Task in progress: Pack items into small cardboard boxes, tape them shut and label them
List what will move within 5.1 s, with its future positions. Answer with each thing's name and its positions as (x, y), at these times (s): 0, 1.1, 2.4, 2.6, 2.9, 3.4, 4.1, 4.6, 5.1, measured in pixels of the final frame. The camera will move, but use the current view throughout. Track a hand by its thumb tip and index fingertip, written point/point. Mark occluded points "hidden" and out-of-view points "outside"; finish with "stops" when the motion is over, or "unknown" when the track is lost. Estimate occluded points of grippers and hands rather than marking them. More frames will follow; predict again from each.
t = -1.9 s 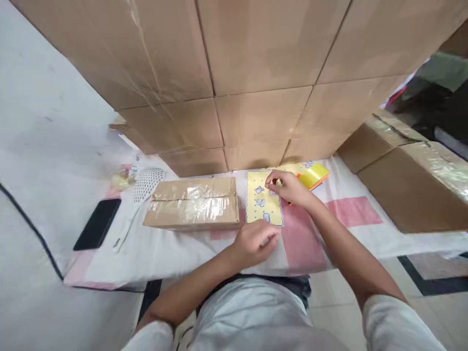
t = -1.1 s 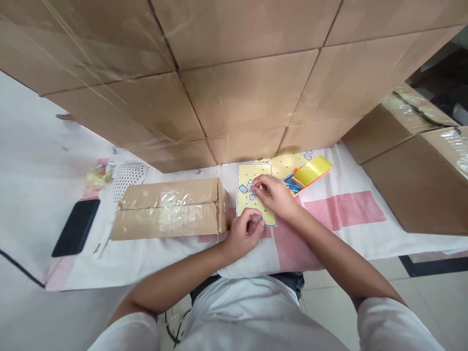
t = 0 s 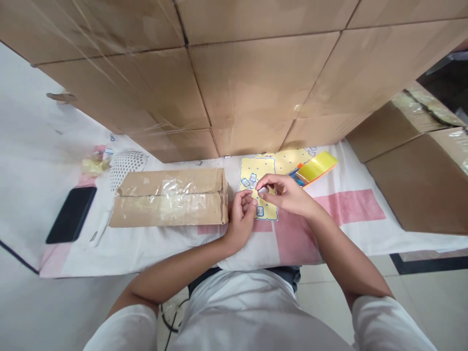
small blue and white label sticker: hidden (259, 212) (238, 223) (246, 224) (247, 224) (252, 224) (234, 199) (231, 197) (228, 196)
left hand: (255, 199)/(252, 193) (263, 214)/(258, 212) (230, 229)/(228, 223) (235, 230)/(236, 228) (233, 233)/(232, 227) (234, 226)/(235, 230) (145, 203)/(117, 185) (143, 202)/(116, 184) (149, 210)/(116, 184)
right hand: (261, 193)/(257, 191) (253, 186)/(254, 187) (238, 225)/(243, 219) (241, 226)/(240, 221) (243, 219)/(244, 219) (245, 227)/(248, 221) (231, 197)/(232, 198) (228, 199)/(231, 200) (230, 216)/(221, 195)

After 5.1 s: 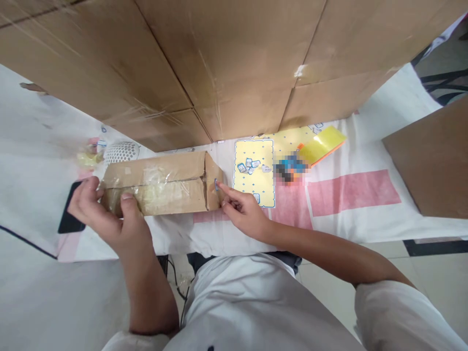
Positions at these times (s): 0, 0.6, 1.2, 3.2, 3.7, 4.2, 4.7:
taped cardboard box: (162, 184) (165, 184) (163, 186) hidden (180, 219) outside (429, 83)
right hand: (222, 204)/(213, 183) (226, 207)/(210, 197) (224, 202)/(214, 189) (320, 184)/(372, 122) (235, 279)/(261, 174) outside (392, 105)/outside

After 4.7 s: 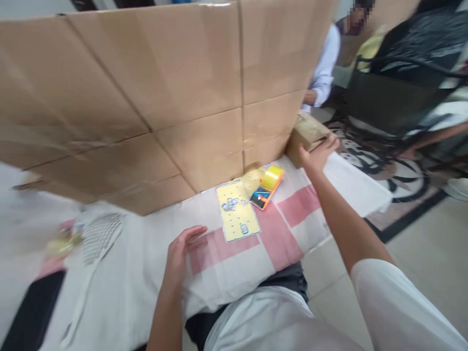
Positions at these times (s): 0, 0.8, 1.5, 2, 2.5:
taped cardboard box: (306, 138) (297, 149) stops
cardboard box with notched flaps: hidden (60, 181) (153, 281) (164, 268) (171, 259)
purple tissue pack: hidden hidden outside (62, 178) hidden
left hand: (185, 231)/(202, 228) (47, 173)/(51, 168) (48, 335)/(51, 348) (78, 180)/(54, 171) unknown
right hand: (300, 148)/(335, 133) (280, 232)/(281, 233) (201, 274)/(201, 210) unknown

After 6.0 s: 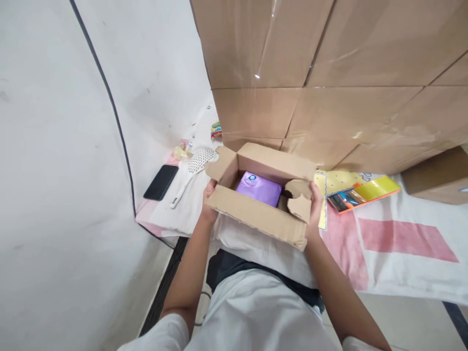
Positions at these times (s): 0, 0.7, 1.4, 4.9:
cardboard box with notched flaps: (262, 193) (262, 194) (266, 196) (250, 174)
left hand: (210, 183)/(225, 171) (215, 197)/(227, 187) (237, 193)/(229, 178) (337, 209)/(334, 216)
right hand: (292, 209)/(304, 185) (314, 204)/(314, 171) (317, 198)/(308, 177) (390, 180)/(363, 201)

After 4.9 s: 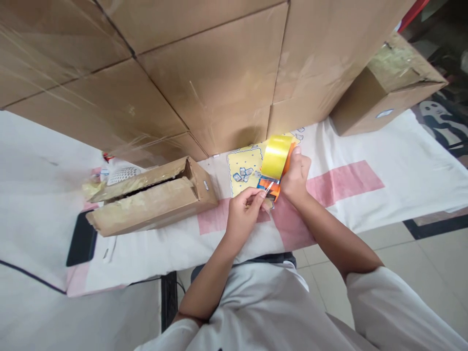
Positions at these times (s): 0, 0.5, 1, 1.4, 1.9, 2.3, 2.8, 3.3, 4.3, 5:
orange and blue tape dispenser with yellow roll: (276, 167) (281, 165) (285, 164) (279, 170) (261, 168) (264, 173) (266, 178) (283, 169) (302, 161) (302, 161)
strip of clear tape: (268, 204) (275, 212) (274, 215) (271, 213) (256, 206) (260, 207) (264, 207) (260, 204) (215, 236) (144, 228)
left hand: (266, 192)/(268, 197) (275, 204)/(272, 212) (274, 208)/(272, 216) (269, 207)/(270, 211) (255, 196)/(256, 203) (258, 192)/(259, 198) (259, 192)/(261, 199) (262, 192)/(262, 201) (211, 220)/(219, 222) (142, 232)/(151, 218)

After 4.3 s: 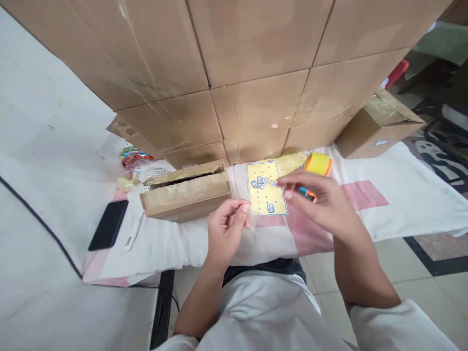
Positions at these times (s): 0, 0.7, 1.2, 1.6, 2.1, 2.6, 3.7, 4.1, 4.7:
cardboard box with notched flaps: (186, 192) (186, 192) (193, 191) stops
strip of clear tape: (249, 216) (198, 203) (183, 183) (183, 188) (182, 190) (177, 182) (182, 183) stops
left hand: (246, 204)/(250, 209) (189, 210)/(192, 202) (185, 199)/(157, 176) (171, 200)/(148, 177) (174, 201)/(167, 185) (178, 196)/(168, 188) (189, 203)/(191, 193) (188, 203)/(192, 194) (185, 211)/(192, 207)
right hand: (283, 187)/(282, 180) (202, 197)/(207, 208) (177, 172)/(183, 175) (189, 178)/(191, 181) (179, 183)/(184, 182) (177, 169)/(184, 173) (191, 177)/(193, 180) (191, 169)/(197, 154) (190, 157)/(200, 163)

